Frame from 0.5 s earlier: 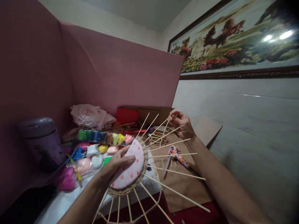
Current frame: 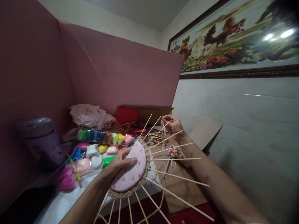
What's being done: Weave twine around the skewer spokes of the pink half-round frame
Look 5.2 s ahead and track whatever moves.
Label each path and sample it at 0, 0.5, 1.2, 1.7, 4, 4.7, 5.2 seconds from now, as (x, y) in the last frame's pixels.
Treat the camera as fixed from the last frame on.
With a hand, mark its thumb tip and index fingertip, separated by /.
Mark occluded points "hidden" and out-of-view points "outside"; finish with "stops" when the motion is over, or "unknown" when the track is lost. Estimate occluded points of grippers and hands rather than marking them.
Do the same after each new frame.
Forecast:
pink half-round frame with skewer spokes: (132, 168) (133, 168) (133, 169) (130, 165) (127, 162) (133, 169) (134, 169)
beige twine strand: (165, 135) (163, 147) (164, 150) (154, 147) (164, 164) stops
floral-patterned hot glue gun: (178, 155) (178, 155) hidden hidden hidden (182, 133) (174, 133)
left hand: (137, 160)/(142, 150) (138, 160)/(142, 149) (138, 161)/(142, 150) (135, 158)/(139, 152) (133, 155)/(135, 153) (140, 162)/(142, 157) (141, 163)/(142, 158)
right hand: (163, 120)/(164, 119) (147, 137)/(149, 135) (148, 134)/(149, 132) (157, 133)/(156, 133) unknown

